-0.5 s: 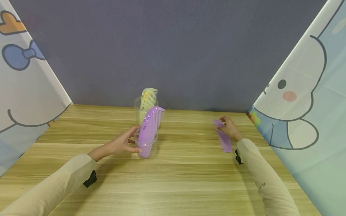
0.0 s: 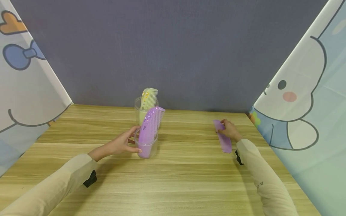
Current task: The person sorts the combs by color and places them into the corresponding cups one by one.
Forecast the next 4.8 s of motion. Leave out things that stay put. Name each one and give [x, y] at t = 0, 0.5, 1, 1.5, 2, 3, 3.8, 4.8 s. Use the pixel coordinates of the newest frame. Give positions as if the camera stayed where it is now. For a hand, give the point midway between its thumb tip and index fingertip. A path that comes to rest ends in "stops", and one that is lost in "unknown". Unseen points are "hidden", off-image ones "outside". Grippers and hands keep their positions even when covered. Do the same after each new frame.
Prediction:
purple comb: [224, 136] [224, 136] [224, 136] [224, 135] [223, 135] [219, 128] [209, 126] [190, 121]
right hand: [221, 127] [221, 127] [221, 127] [222, 125] [223, 123] [220, 117] [210, 114] [191, 109]

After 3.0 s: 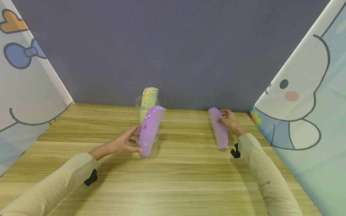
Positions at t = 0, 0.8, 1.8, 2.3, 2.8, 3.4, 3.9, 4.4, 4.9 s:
purple comb: [220, 128] [210, 125] [190, 120] [183, 117] [175, 108] [162, 109] [154, 117] [152, 122] [151, 125]
right hand: [221, 116] [211, 114] [192, 109] [184, 105] [179, 97] [168, 98] [159, 107] [155, 113] [156, 114]

